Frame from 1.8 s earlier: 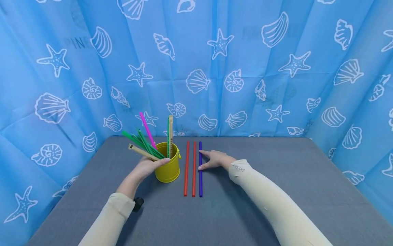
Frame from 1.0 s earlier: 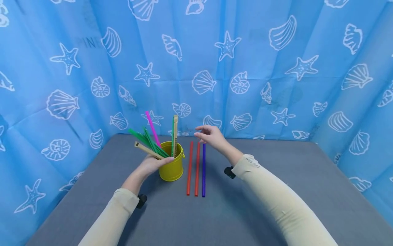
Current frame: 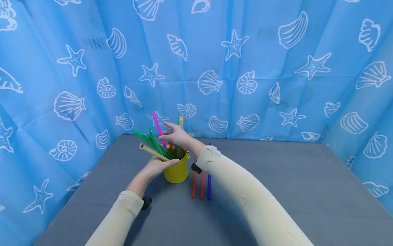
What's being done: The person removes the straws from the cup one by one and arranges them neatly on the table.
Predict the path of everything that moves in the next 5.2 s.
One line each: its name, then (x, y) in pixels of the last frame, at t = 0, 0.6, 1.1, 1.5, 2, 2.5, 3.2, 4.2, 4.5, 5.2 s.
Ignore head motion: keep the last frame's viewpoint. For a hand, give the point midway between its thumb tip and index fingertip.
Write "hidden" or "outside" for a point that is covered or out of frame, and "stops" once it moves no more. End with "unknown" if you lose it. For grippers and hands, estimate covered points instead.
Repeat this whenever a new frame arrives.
pink straw: (160, 131) (165, 132) (181, 127) (194, 121) (212, 121) (219, 142) (223, 161) (214, 172) stops
right hand: (164, 129) (167, 128) (185, 116) (199, 107) (220, 101) (223, 122) (223, 144) (220, 157) (218, 162) (219, 163)

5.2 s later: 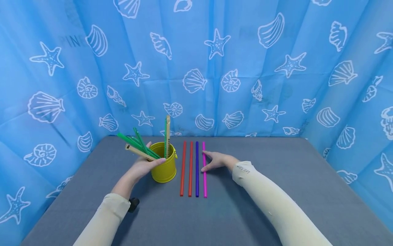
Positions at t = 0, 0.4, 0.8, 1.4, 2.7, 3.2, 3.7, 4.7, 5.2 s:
plain green straw: hidden hidden hidden hidden (138, 146) (138, 146) (137, 147) (141, 133) (161, 96)

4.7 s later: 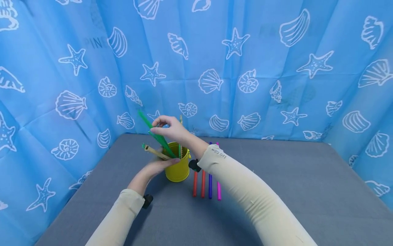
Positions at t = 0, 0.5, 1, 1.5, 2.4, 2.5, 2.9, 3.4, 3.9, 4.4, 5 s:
plain green straw: (156, 133) (177, 97) (218, 117) (226, 145) (232, 168) (231, 169) (226, 172) stops
right hand: (156, 129) (183, 85) (214, 98) (226, 128) (231, 151) (231, 152) (227, 157) (227, 161) (228, 163) stops

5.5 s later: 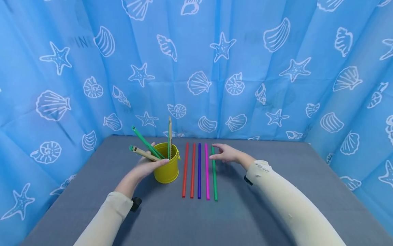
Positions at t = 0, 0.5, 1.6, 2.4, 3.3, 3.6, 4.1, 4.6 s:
straw in tan paper wrapper: (170, 137) (170, 137) (170, 137) (177, 132) (205, 123) (213, 133) (228, 146) (238, 159)
right hand: (215, 151) (200, 137) (172, 139) (179, 131) (210, 109) (216, 121) (230, 137) (240, 149)

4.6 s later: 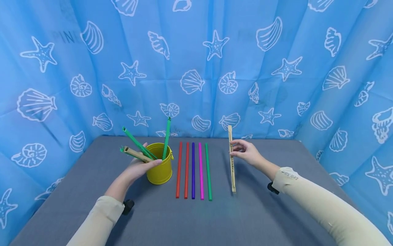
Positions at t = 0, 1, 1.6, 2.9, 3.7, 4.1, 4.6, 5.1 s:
straw in tan paper wrapper: (232, 159) (237, 170) stops
right hand: (234, 148) (237, 160) (240, 162) (237, 152) (196, 136) (181, 134) (173, 133) (171, 131)

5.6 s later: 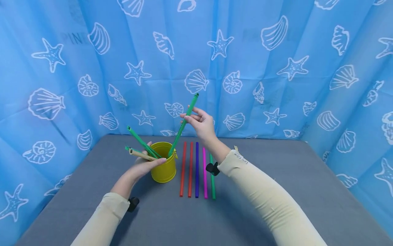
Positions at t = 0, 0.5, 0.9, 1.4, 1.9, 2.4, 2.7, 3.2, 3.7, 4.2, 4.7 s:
straw in green wrapper: (183, 125) (207, 120) (221, 129) (238, 146) (252, 158) (254, 166) (253, 170) stops
right hand: (189, 111) (216, 96) (225, 115) (239, 131) (250, 143) (253, 151) (252, 155) (252, 159) (255, 167) stops

